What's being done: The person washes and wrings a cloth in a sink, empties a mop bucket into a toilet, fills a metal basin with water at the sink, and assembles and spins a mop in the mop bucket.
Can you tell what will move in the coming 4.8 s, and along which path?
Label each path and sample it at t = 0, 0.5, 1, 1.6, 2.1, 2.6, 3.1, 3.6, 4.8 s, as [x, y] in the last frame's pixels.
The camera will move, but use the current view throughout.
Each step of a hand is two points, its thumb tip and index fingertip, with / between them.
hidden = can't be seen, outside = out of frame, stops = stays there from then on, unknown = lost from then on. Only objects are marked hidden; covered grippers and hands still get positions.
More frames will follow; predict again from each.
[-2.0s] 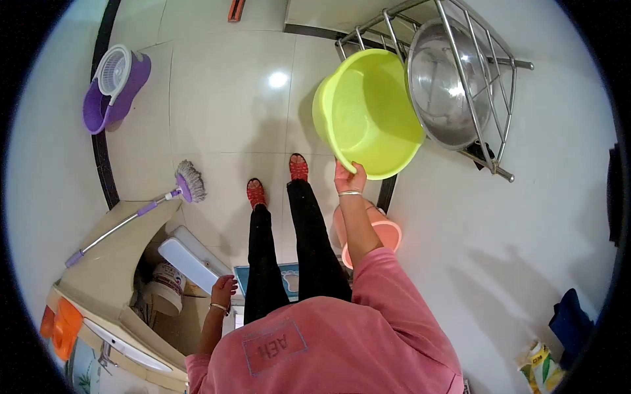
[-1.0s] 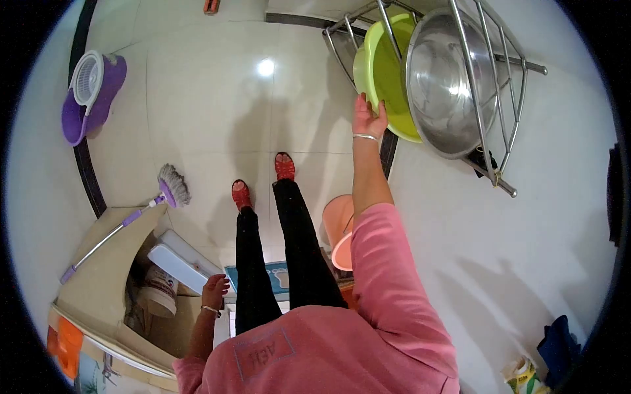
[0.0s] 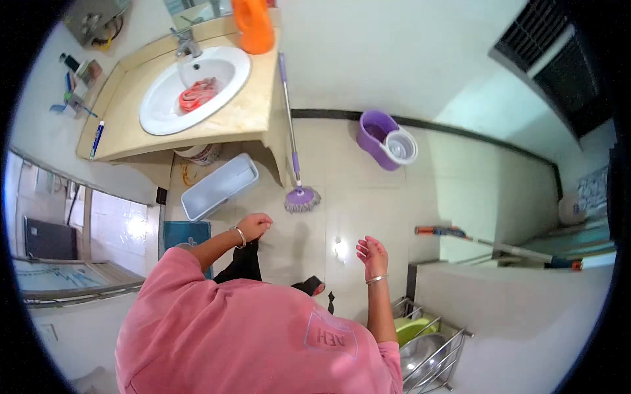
orange detergent bottle: [254, 25] [254, 25] [248, 13] [261, 29] [358, 273] [391, 362] [430, 384] stops
left hand: [267, 226]/[270, 224] [164, 144]/[169, 142] [140, 160]/[144, 157] [155, 72]/[161, 69] [374, 302]/[393, 269] [422, 385]/[433, 374] outside outside [459, 393]/[471, 392]
right hand: [369, 242]/[366, 238] [235, 27]/[248, 21] outside [238, 9]/[249, 7] [374, 355]/[390, 342] outside outside outside outside

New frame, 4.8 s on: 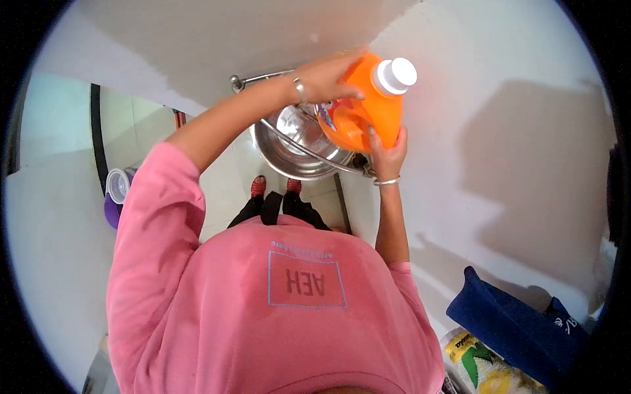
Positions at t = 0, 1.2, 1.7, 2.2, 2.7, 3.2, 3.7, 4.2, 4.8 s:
orange and grey cloth: [168, 356] [168, 356] [168, 356] [166, 352] [168, 381] [168, 362] [174, 358] [170, 371] [166, 352]
left hand: [360, 95]/[370, 57] [258, 329]/[259, 328] [240, 373]/[239, 371] [205, 393]/[204, 392] outside/[189, 391] [178, 380]/[179, 377] [168, 370]/[168, 362] [161, 379]/[159, 375] [171, 359]/[162, 360]
right hand: [372, 130]/[390, 124] [214, 313]/[208, 310] [186, 371]/[183, 370] [165, 356]/[164, 355] outside/[163, 393] [156, 369]/[154, 366] [168, 369]/[164, 366] [164, 384]/[163, 382] [166, 359]/[161, 358]

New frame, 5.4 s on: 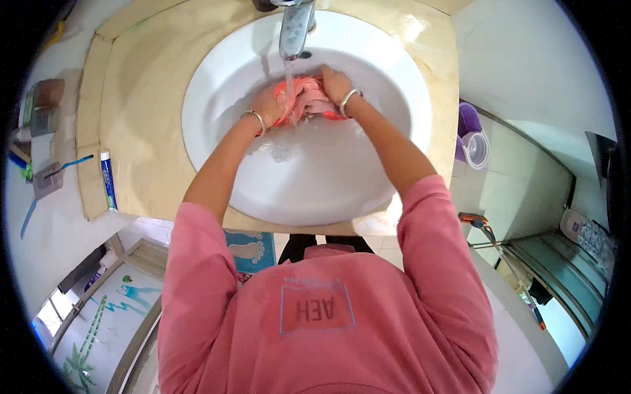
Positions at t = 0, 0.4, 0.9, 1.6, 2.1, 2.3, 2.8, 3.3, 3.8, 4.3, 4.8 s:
orange and grey cloth: [306, 99] [293, 159] [291, 117] [281, 150] [283, 249] [260, 339] [262, 198] [257, 201] [258, 315] [278, 267] [294, 231]
left hand: [292, 94]/[288, 89] [276, 137]/[280, 123] [297, 139]/[287, 99] [277, 171]/[267, 132] [301, 245]/[278, 185] outside [238, 175]/[214, 141] [233, 185]/[236, 173] [215, 170]/[268, 155] [263, 217]/[272, 201] [317, 223]/[311, 199]
right hand: [317, 79]/[319, 76] [332, 121]/[331, 113] [301, 123]/[304, 97] [310, 142]/[319, 109] [292, 180]/[304, 125] [303, 139]/[308, 110] [293, 138]/[285, 112] [308, 148]/[292, 132] [286, 338]/[261, 300] [347, 120]/[334, 128] [326, 93]/[314, 99]

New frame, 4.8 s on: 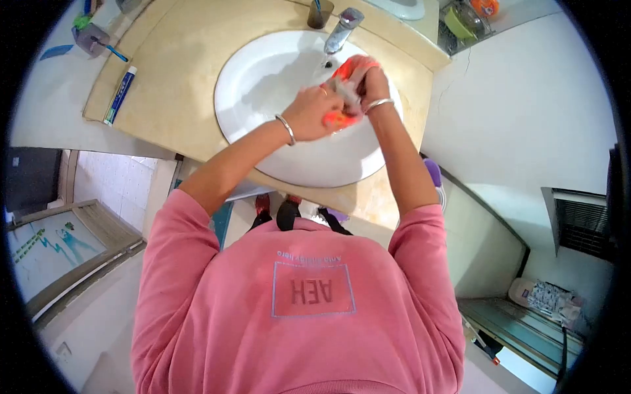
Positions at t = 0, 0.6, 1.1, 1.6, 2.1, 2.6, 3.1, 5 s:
orange and grey cloth: [347, 93] [318, 71] [335, 87] [377, 87] [344, 105] [331, 112] [223, 74] [242, 91]
left hand: [344, 119]/[346, 102] [297, 74]/[339, 92] [286, 51]/[305, 52] [383, 90]/[388, 76] [377, 171]/[372, 165] [343, 175]/[341, 170] [175, 75]/[184, 67] [429, 206]/[430, 201]
right hand: [363, 61]/[355, 62] [320, 67]/[318, 48] [384, 77]/[371, 73] [360, 61]/[346, 62] [328, 76]/[327, 88] [335, 83]/[329, 87] [272, 47]/[267, 45] [337, 322]/[339, 321]

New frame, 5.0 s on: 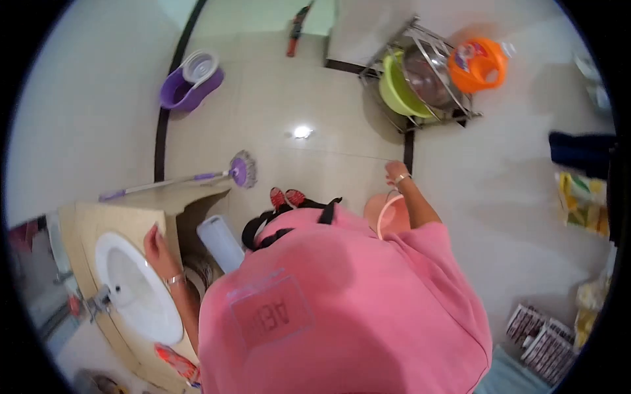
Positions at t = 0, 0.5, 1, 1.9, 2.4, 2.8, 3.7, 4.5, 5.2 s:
stainless steel basin: [431, 75] [431, 75] [445, 78] [359, 123] [153, 260] [151, 300] [150, 306] [142, 308] [145, 318]
left hand: [158, 234]/[155, 227] [180, 229]/[180, 227] [258, 283]/[255, 284] [263, 293]/[263, 291] [261, 305]/[260, 303] [269, 309]/[269, 307] [255, 321]/[255, 318] [240, 317]/[243, 316] [264, 251]/[267, 251]
right hand: [389, 173]/[388, 169] [418, 120]/[413, 126] [444, 107]/[436, 108] [385, 155]/[384, 157] [191, 233]/[199, 236] [156, 280]/[163, 280] [161, 311]/[166, 307] [163, 328]/[169, 325] [251, 114]/[255, 117]

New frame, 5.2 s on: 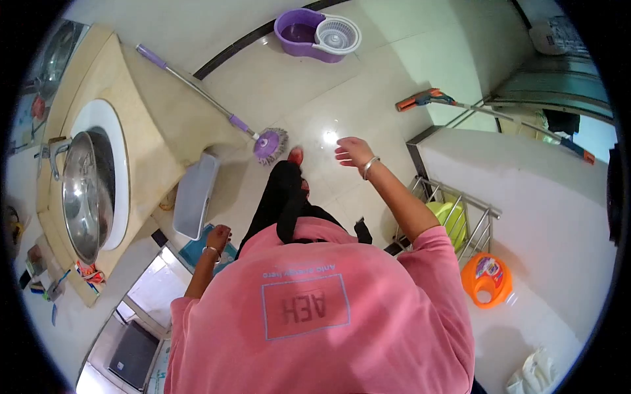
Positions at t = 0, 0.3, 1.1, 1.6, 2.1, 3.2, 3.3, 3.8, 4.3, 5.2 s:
purple mop bucket with white spinner: [317, 35] [317, 35] [317, 35] [317, 35] [317, 35] [317, 35] [317, 35] [269, 13] outside outside
left hand: [228, 229]/[229, 230] [239, 166]/[240, 167] [261, 29]/[260, 32] [237, 19]/[236, 21] [209, 48]/[209, 48] [194, 31]/[193, 30] [196, 5]/[195, 3] outside outside outside
right hand: [339, 140]/[337, 143] [356, 97]/[355, 98] [317, 23]/[315, 26] outside/[276, 2] [235, 34]/[236, 37] [244, 22]/[246, 24] [258, 5]/[263, 7] outside outside outside

